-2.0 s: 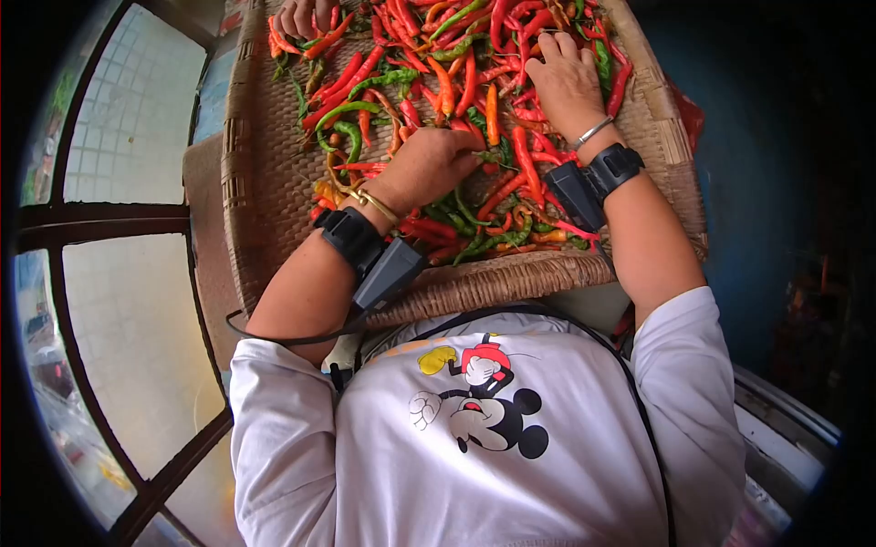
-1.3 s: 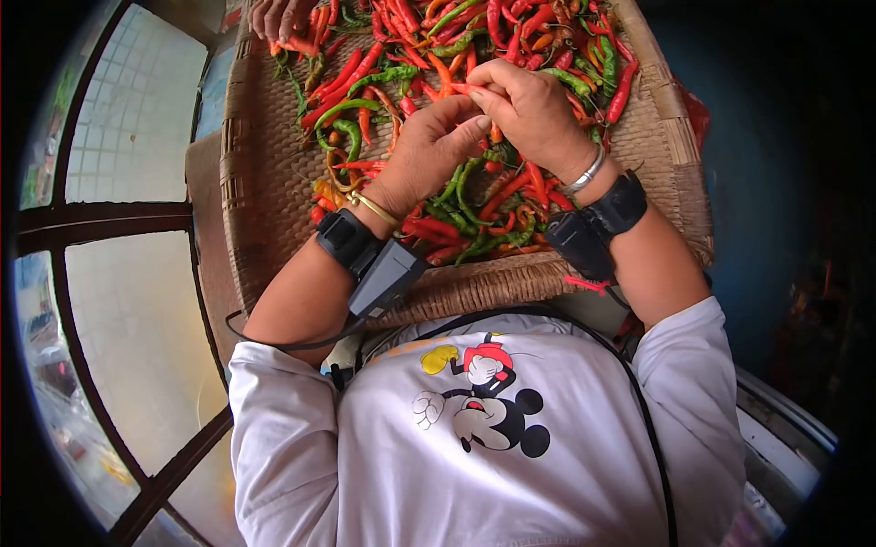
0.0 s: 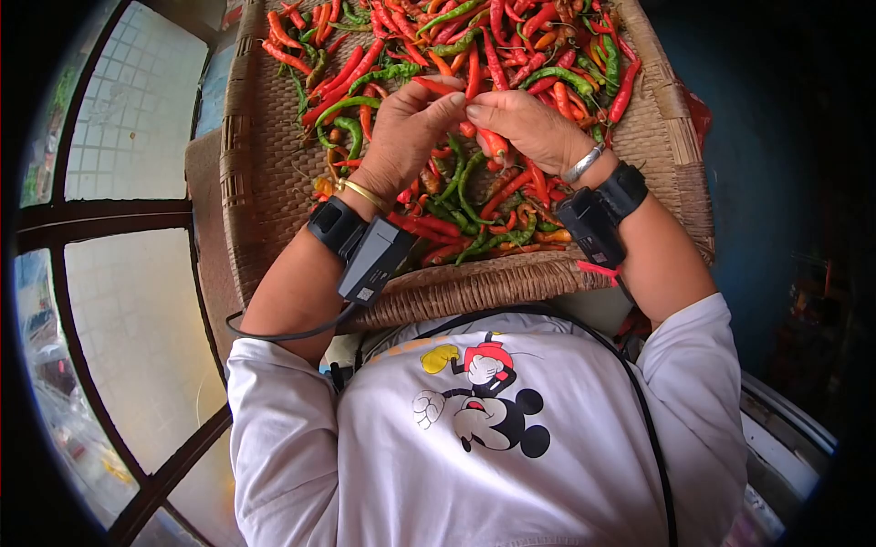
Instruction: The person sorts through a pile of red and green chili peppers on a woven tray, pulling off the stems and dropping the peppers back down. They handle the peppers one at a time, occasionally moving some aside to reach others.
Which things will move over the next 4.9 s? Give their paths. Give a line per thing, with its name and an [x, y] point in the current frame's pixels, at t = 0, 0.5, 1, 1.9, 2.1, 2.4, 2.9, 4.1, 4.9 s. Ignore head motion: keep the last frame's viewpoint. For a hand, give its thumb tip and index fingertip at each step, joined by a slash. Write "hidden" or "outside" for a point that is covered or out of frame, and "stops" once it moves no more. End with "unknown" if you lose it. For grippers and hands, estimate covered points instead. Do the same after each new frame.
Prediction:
long red chili pepper: [457, 105] [442, 113] [354, 31] [320, 42] [320, 42] [320, 42] [320, 42] hidden hidden
left hand: [458, 92]/[459, 86] [432, 81]/[435, 85] [335, 34]/[350, 34] [462, 124]/[466, 125] [462, 120]/[464, 121] [465, 131]/[471, 105] [458, 142]/[467, 125] [468, 138]/[473, 109] [467, 126]/[468, 107]
right hand: [469, 113]/[470, 133] [465, 123]/[456, 116] [501, 88]/[498, 79] [499, 142]/[513, 129] [498, 134]/[514, 125] [495, 134]/[507, 125] [496, 116]/[508, 113] [482, 123]/[480, 105] [480, 125]/[487, 112]

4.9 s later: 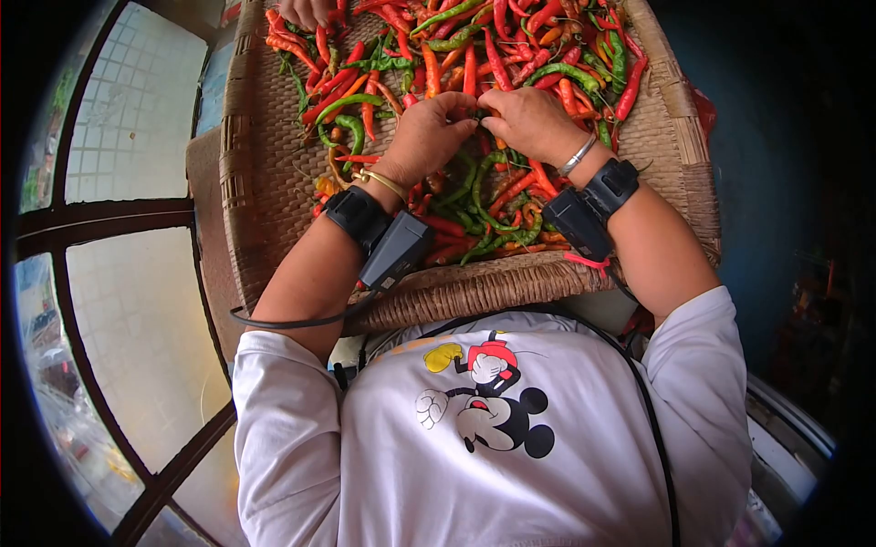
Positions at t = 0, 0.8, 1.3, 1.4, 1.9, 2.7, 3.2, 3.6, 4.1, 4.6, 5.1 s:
smooth tapered red chili pepper: [469, 71] [469, 71] [486, 86] [496, 87] [273, 48] [276, 56] stops
slender red chili pepper: hidden hidden hidden hidden hidden [477, 96] [455, 97] [465, 118] [342, 6] hidden hidden
orange chili pepper: [500, 120] [500, 120] [500, 120] [500, 120] [500, 120] hidden hidden hidden [495, 60] [490, 72] [505, 69]
left hand: [472, 124]/[472, 105] [473, 107]/[472, 101] [472, 102]/[467, 80] [475, 112]/[472, 98] [384, 60]/[376, 32] [453, 95]/[460, 75] [478, 106]/[467, 67] [490, 124]/[484, 67] [317, 13]/[324, 6] outside/[365, 45] unknown
right hand: [484, 123]/[492, 110] [485, 104]/[490, 84] [508, 49]/[491, 76] [520, 45]/[486, 83] [486, 93]/[491, 92] [504, 109]/[502, 100] [467, 90]/[468, 94] [462, 107]/[479, 104] [497, 69]/[500, 82] [484, 84]/[490, 93] [487, 85]/[494, 94]

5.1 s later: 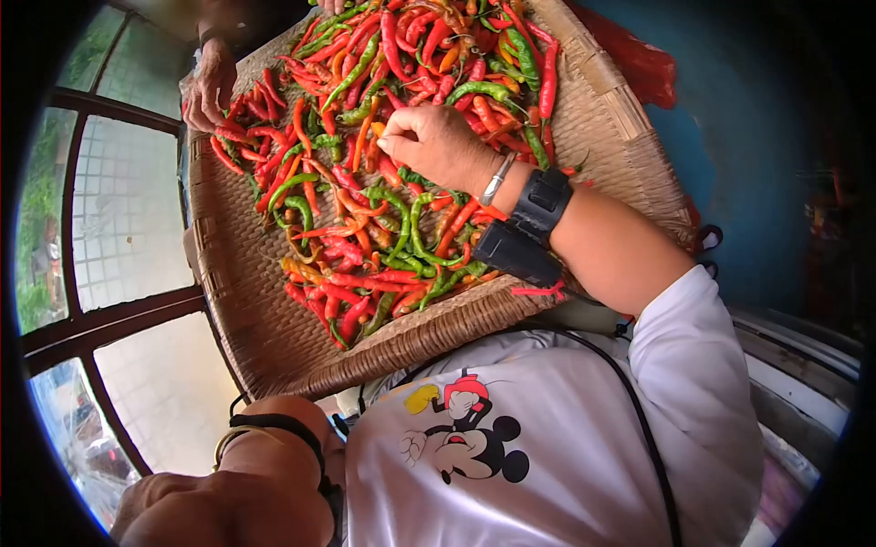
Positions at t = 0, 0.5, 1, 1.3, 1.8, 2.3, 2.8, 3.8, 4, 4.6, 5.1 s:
orange chili pepper: [379, 130] [377, 131] [377, 129] [382, 120] [345, 162] [350, 161] [239, 134] [202, 161] stops
wrinkled green chili pepper: [480, 89] [480, 89] [480, 89] [480, 89] [480, 89] [480, 89] [480, 89] [415, 190] [414, 185] [214, 147] [209, 158]
long crimson chili pepper: [549, 81] [549, 81] [549, 81] [549, 81] [549, 81] [549, 81] [549, 81] [549, 81] [549, 81] [540, 97] [532, 113]
right hand: [382, 144]/[395, 148] [384, 146]/[396, 145] [383, 145]/[399, 150] [387, 137]/[395, 137] [375, 169]/[374, 160] [379, 183]/[392, 175] [392, 143]/[395, 134] [429, 187]/[428, 175] [411, 175]/[407, 172] [525, 68]/[536, 48] [521, 82]/[531, 87]

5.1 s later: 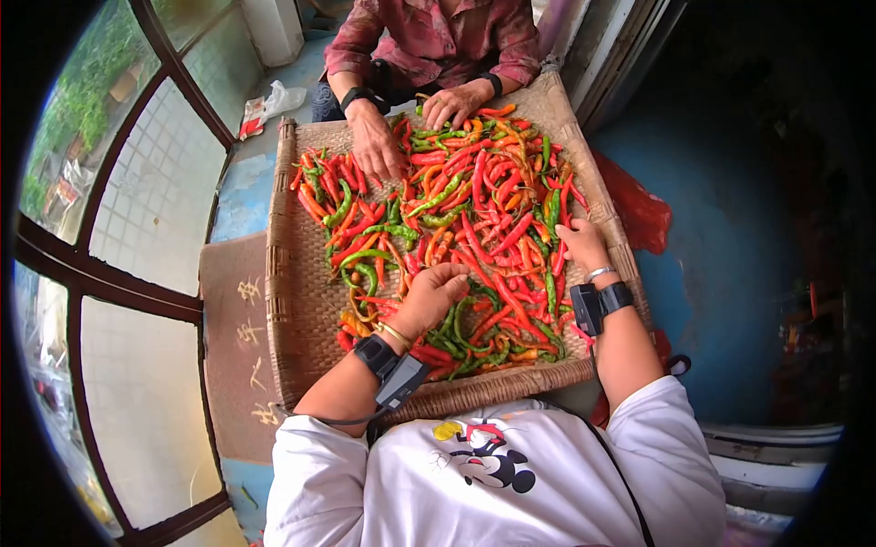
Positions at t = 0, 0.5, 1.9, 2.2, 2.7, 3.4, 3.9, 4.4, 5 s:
long crimson chili pepper: [560, 254] [503, 239] [338, 204] stops
long green chili pepper: [550, 291] [550, 291] [550, 291] [550, 291] [550, 291] [503, 271] [488, 299] stops
left hand: [463, 273]/[468, 271] [487, 297]/[489, 290] [436, 248]/[445, 248] [467, 278]/[472, 276] [469, 287]/[473, 283] [470, 286]/[473, 281] [471, 289]/[475, 284] [471, 282]/[474, 274] [469, 286]/[471, 275]
right hand: [558, 230]/[562, 234] [508, 241]/[507, 235] [529, 235]/[535, 211] [535, 237]/[541, 213] [554, 221]/[558, 202] [515, 233]/[516, 215] [523, 251]/[521, 239] [494, 267]/[486, 260] [507, 262]/[510, 250]

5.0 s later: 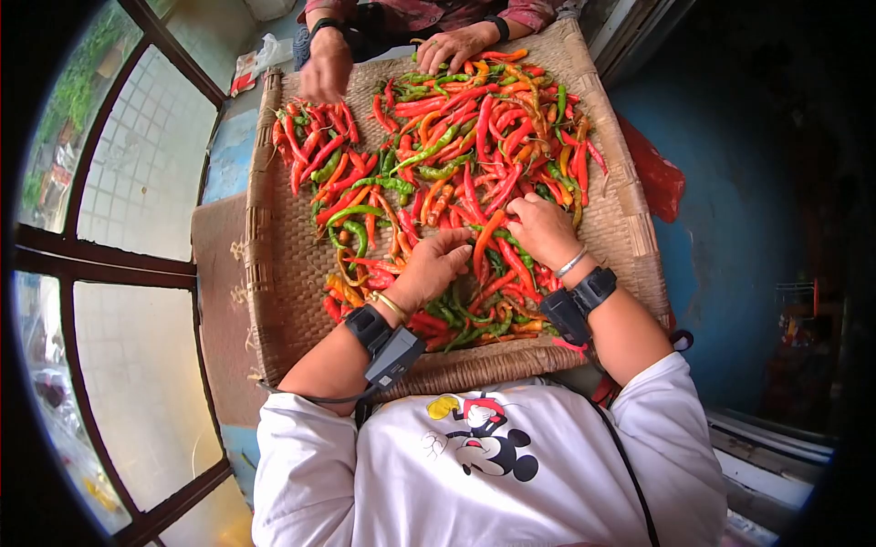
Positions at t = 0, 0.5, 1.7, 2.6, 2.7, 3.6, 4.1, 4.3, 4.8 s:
curved orange-red chili pepper: [485, 239] [474, 242] [374, 149] stops
plump red chili pepper: hidden hidden hidden hidden hidden hidden hidden [507, 207] [471, 239]
left hand: [469, 249]/[472, 236] [476, 253]/[478, 240] [465, 242]/[467, 224] [439, 210]/[427, 225] [455, 232]/[442, 240] [475, 269]/[475, 262] [473, 265]/[474, 256] [476, 263]/[475, 256] [486, 256]/[483, 251]
right hand: [513, 223]/[517, 210] [480, 234]/[475, 235] [486, 237]/[483, 211] [479, 204]/[497, 210] [489, 224]/[506, 223] [515, 209]/[512, 171] [505, 215]/[507, 194] [507, 210]/[512, 196] [478, 232]/[473, 216]

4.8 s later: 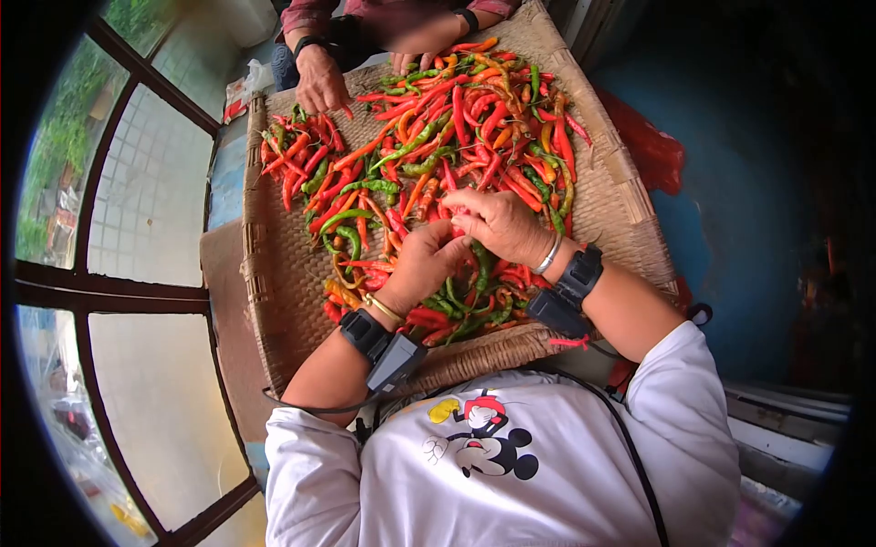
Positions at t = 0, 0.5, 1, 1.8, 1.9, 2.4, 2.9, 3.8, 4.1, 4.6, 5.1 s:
plump red chili pepper: [454, 226] [456, 207] [456, 209] [473, 235] [473, 230] [356, 141] hidden hidden hidden hidden hidden
red chili pepper with dark tip: hidden [554, 133] [530, 122] [484, 193] [485, 187] [515, 214] [502, 248] [452, 223] [426, 216] [409, 209] [299, 155]
left hand: [472, 241]/[470, 237] [463, 232]/[465, 239] [463, 235]/[460, 246] [475, 252]/[475, 253] [475, 252]/[473, 251] [336, 168]/[363, 160] [447, 212]/[461, 211] [404, 199]/[415, 203] [444, 213]/[451, 225] [416, 201]/[425, 215] [326, 170]/[342, 165]
right hand: [459, 217]/[452, 202] [540, 149]/[554, 113] [531, 138]/[530, 137] [472, 208]/[480, 205] [473, 203]/[478, 208] [495, 168]/[482, 180] [465, 216]/[463, 243] [461, 246]/[470, 256] [453, 242]/[466, 261] [437, 245]/[443, 260] [459, 201]/[457, 188]

